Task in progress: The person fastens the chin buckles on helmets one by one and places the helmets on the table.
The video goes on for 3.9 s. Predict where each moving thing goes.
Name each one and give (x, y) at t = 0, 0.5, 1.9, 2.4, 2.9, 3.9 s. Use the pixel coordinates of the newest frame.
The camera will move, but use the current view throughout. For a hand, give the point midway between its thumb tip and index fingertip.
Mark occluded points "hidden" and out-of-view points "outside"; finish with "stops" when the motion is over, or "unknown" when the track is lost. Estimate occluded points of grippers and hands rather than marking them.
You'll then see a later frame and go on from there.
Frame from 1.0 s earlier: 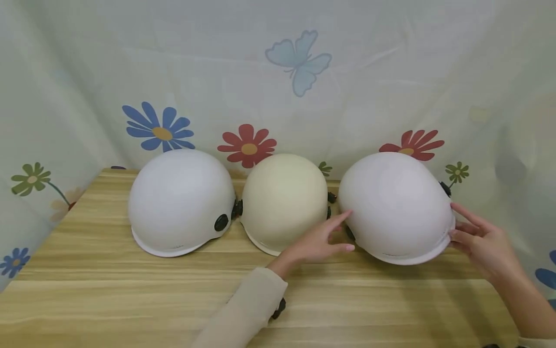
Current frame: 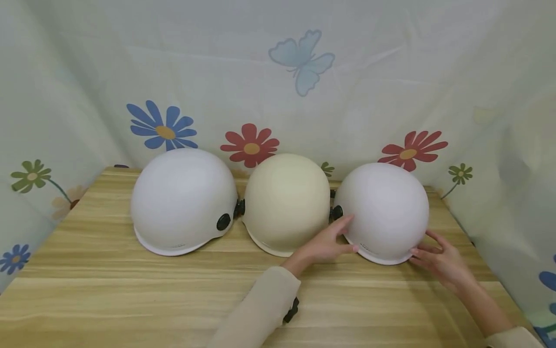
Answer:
left hand: (348, 228) (348, 228) (329, 228) (280, 229) (247, 216) (248, 218)
right hand: (411, 237) (410, 236) (413, 228) (400, 228) (360, 231) (321, 231)

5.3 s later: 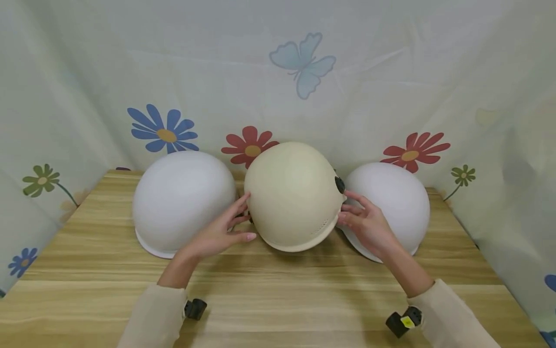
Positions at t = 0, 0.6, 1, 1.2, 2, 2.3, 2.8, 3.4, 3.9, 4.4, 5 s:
left hand: (248, 211) (249, 213) (252, 203) (261, 196) (260, 193) (261, 198) (258, 200) (250, 203) (252, 203) (254, 192) (247, 188)
right hand: (334, 201) (331, 197) (329, 190) (325, 186) (306, 194) (300, 203) (304, 220) (306, 235) (309, 235) (309, 229) (312, 228)

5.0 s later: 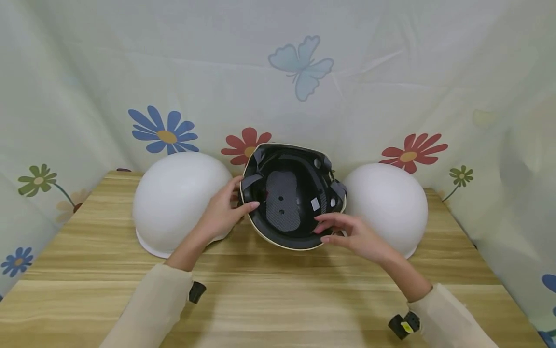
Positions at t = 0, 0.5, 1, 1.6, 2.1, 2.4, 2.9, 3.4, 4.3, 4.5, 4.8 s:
cream helmet with chin strap: (292, 196) (291, 200) (291, 203) (291, 202) (290, 204) (289, 205) (288, 206) stops
left hand: (247, 188) (244, 198) (243, 201) (245, 201) (242, 202) (243, 197) (242, 198) (242, 194) (253, 197) (250, 201) (246, 204)
right hand: (312, 228) (337, 200) (337, 205) (335, 206) (330, 207) (329, 209) (329, 204) (327, 211) stops

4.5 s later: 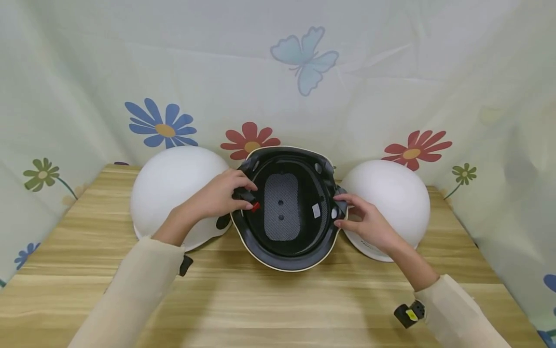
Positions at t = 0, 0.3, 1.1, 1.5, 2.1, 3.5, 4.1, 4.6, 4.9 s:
left hand: (249, 198) (245, 202) (241, 188) (235, 176) (234, 191) (237, 190) (237, 196) stops

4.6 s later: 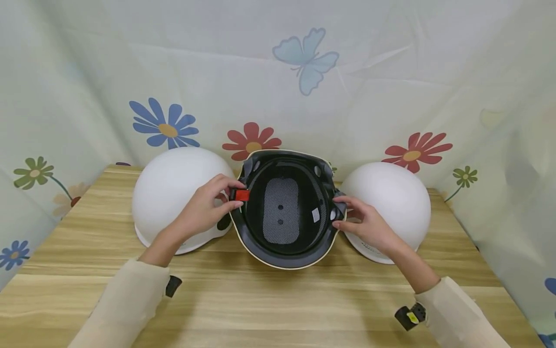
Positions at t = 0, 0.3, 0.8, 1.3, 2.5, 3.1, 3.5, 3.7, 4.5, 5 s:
right hand: (327, 211) (329, 210) (340, 193) (338, 204) (360, 214) (364, 229) (366, 234) (368, 234) (338, 204) (316, 203)

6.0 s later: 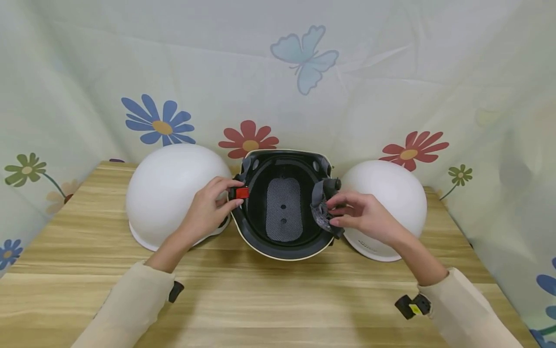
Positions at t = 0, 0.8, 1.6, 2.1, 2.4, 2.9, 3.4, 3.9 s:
left hand: (239, 194) (239, 193) (240, 191) (239, 188) (240, 189) (244, 186) (248, 189) (250, 189)
right hand: (324, 215) (320, 234) (326, 219) (324, 215) (321, 214) (315, 207) (305, 202) (301, 203)

